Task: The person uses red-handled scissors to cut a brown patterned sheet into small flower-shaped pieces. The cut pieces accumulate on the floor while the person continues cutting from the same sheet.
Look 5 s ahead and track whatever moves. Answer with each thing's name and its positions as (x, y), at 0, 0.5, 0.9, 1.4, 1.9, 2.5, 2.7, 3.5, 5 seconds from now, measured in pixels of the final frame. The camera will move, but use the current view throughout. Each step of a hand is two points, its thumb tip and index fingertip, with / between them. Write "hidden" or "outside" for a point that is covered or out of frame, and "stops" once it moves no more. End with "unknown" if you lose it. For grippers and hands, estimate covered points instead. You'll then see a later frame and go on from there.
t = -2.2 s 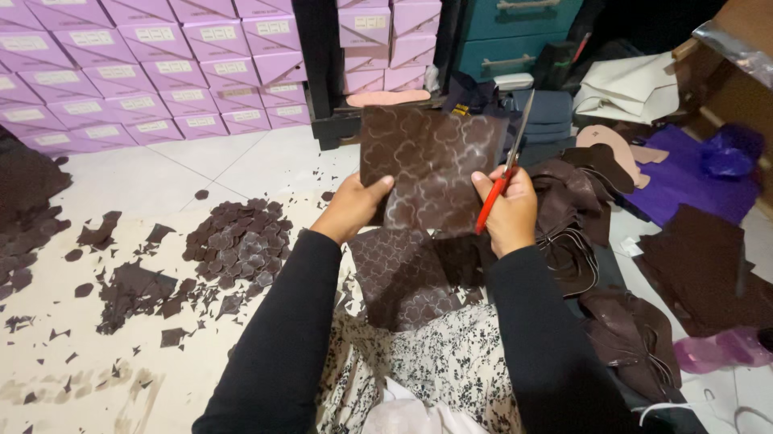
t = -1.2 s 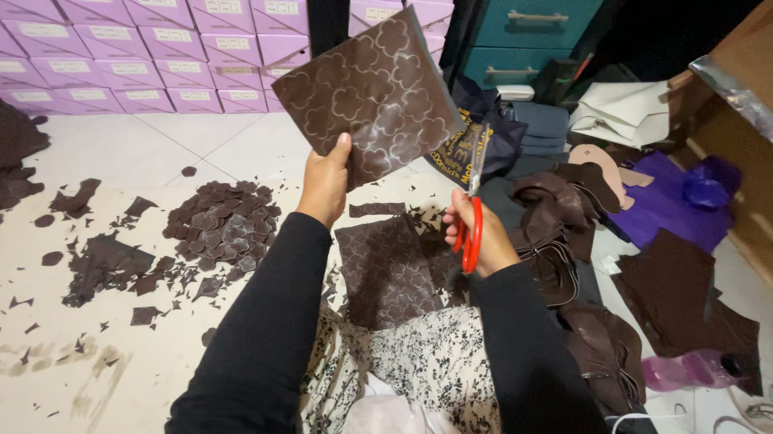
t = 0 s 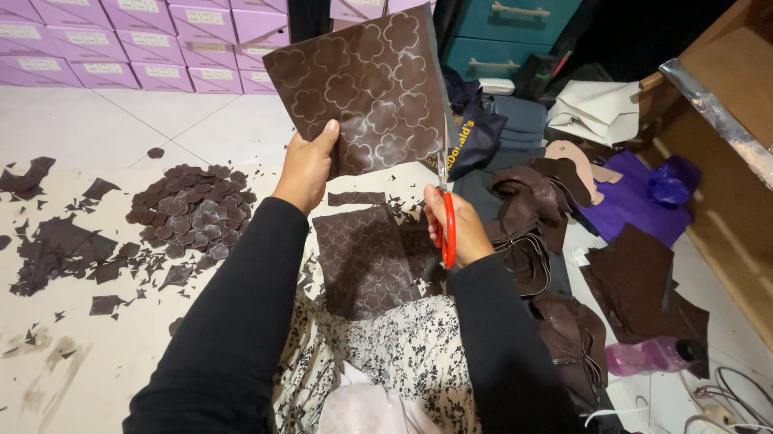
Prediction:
red-handled scissors: (444, 190) (446, 190) (450, 189) (429, 192) (445, 187) (422, 198) (421, 199) (415, 194) (437, 190)
brown flower-patterned sheet: (360, 93) (363, 94) (368, 90) (409, 152) (387, 134) (362, 136) (366, 139) (334, 114) (377, 124)
left hand: (333, 124)/(339, 116) (334, 123)/(339, 115) (337, 117)/(343, 110) (394, 154)/(389, 192) (417, 166)/(448, 203) (383, 145)/(390, 139) (386, 146)/(400, 148) (375, 142)/(384, 136) (409, 168)/(394, 202)
right hand: (430, 187)/(429, 214) (431, 188)/(432, 215) (439, 185)/(434, 216) (416, 190)/(419, 224) (432, 182)/(427, 211) (412, 198)/(408, 221) (412, 196)/(403, 218) (404, 193)/(406, 226) (436, 176)/(419, 210)

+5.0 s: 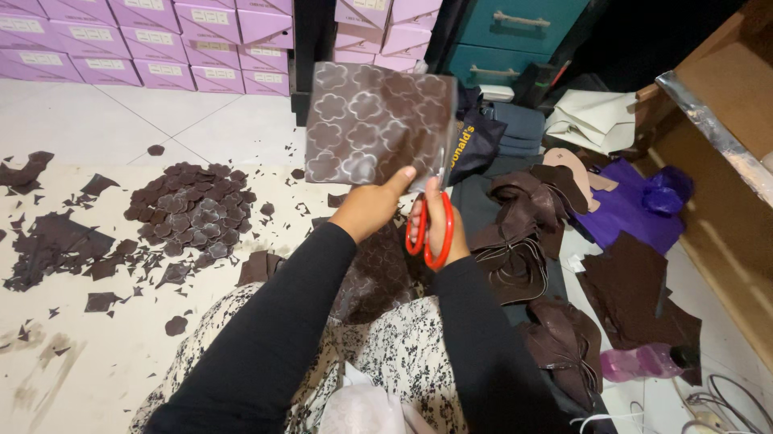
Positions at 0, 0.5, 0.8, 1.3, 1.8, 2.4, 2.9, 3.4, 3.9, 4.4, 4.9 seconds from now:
red-handled scissors: (437, 193) (437, 192) (436, 193) (438, 188) (438, 190) (447, 186) (453, 185) (458, 186) (464, 184) (469, 183) (495, 194)
brown flower-patterned sheet: (379, 127) (382, 133) (379, 136) (379, 136) (380, 138) (388, 134) (384, 131) (395, 130) (403, 131) (394, 136) (395, 192)
left hand: (410, 171)/(394, 204) (410, 175)/(399, 207) (407, 175)/(397, 205) (407, 176)/(399, 205) (407, 179)/(401, 200) (416, 187)/(410, 203) (406, 187)/(386, 214) (409, 198)/(398, 198) (407, 206)/(407, 194) (391, 203)/(391, 185) (375, 199)/(376, 208)
right hand: (437, 179)/(419, 213) (443, 179)/(421, 214) (443, 184)/(408, 212) (440, 177)/(424, 214) (442, 176)/(424, 214) (453, 175)/(434, 211) (454, 173)/(438, 210) (463, 173)/(445, 208) (465, 171)/(451, 207) (476, 170)/(457, 205) (471, 174)/(468, 190)

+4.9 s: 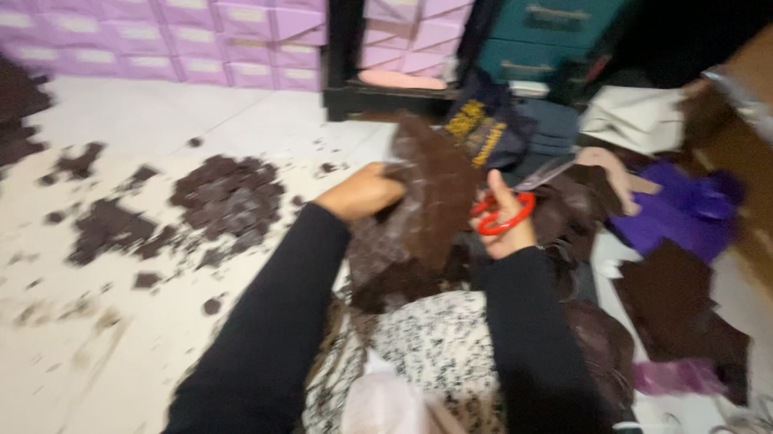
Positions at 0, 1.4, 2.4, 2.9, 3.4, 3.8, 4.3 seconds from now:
red-handled scissors: (522, 193) (502, 162) (415, 195) (422, 193) (421, 190) stops
brown flower-patterned sheet: (420, 187) (409, 120) (352, 79) (370, 86) stops
left hand: (400, 193)/(400, 203) (393, 151)/(399, 144) (351, 118)/(371, 109) (371, 122)/(395, 120) (367, 121)/(389, 113) stops
right hand: (498, 171)/(494, 188) (454, 169)/(470, 168) (400, 208)/(400, 217) (411, 194)/(405, 210) (413, 189)/(406, 213) (409, 191)/(406, 213) (407, 191)/(403, 214)

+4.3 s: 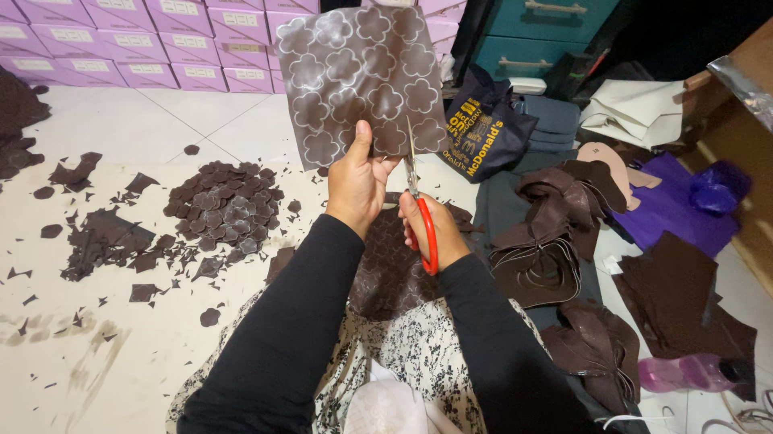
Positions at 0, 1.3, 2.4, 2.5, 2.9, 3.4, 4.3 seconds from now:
brown flower-patterned sheet: (360, 86) (353, 96) (349, 92) (350, 94) (349, 91) (350, 96) (348, 98)
left hand: (360, 124)/(384, 117) (355, 126)/(375, 117) (349, 124)/(367, 113) stops

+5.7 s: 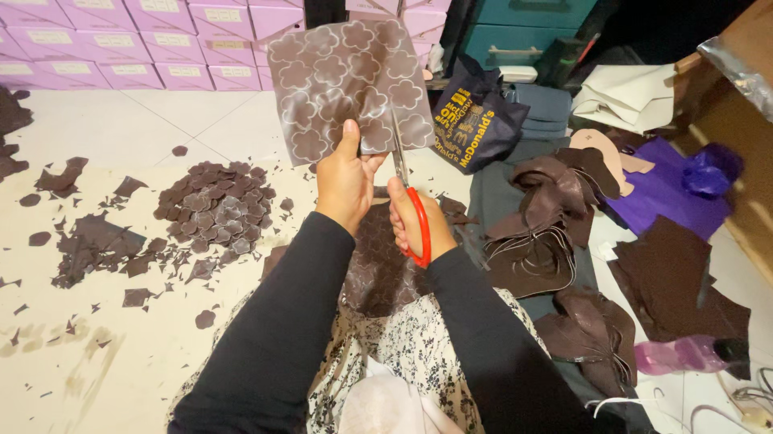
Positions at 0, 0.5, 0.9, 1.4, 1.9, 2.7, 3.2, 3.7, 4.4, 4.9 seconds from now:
red-handled scissors: (406, 186) (415, 182) (413, 182) (438, 186) (439, 183) (421, 190) (415, 192) stops
brown flower-patterned sheet: (350, 90) (368, 95) (366, 92) (380, 99) (384, 97) (381, 110) (373, 102) (360, 94) (364, 98) (369, 102)
left hand: (349, 124)/(368, 120) (377, 134)/(381, 137) (374, 135)/(381, 141) (342, 108)/(353, 118) (374, 129)/(367, 113) (390, 150)/(385, 133) (385, 144)/(382, 135) (379, 139)/(373, 127) (381, 140)/(375, 129) (384, 141)/(381, 133)
right hand: (396, 181)/(400, 217) (407, 176)/(402, 210) (403, 177)/(404, 211) (424, 182)/(427, 203) (427, 181)/(433, 213) (417, 190)/(413, 223) (411, 191)/(408, 223) (402, 191)/(411, 226) stops

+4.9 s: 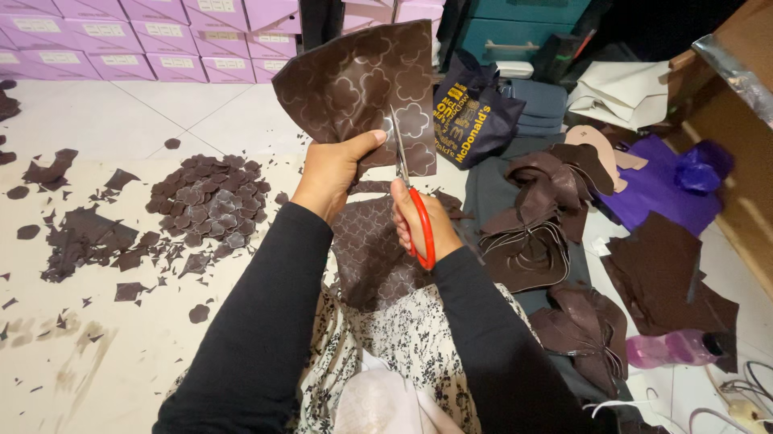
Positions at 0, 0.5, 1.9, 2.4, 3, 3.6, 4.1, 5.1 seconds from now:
brown flower-patterned sheet: (365, 95) (373, 98) (374, 94) (372, 100) (366, 100) (371, 97) (370, 95) (382, 102)
left hand: (380, 135)/(377, 127) (387, 139)/(381, 118) (386, 136)/(385, 128) (377, 134)/(368, 149) (376, 131)/(381, 146) (385, 141)/(382, 131) (384, 139)/(377, 129) (395, 141)/(389, 132)
right hand: (398, 184)/(403, 219) (411, 183)/(393, 213) (407, 181)/(403, 211) (415, 186)/(390, 211) (410, 182)/(399, 206) (410, 182)/(397, 206) (402, 183)/(401, 214) (414, 178)/(397, 207)

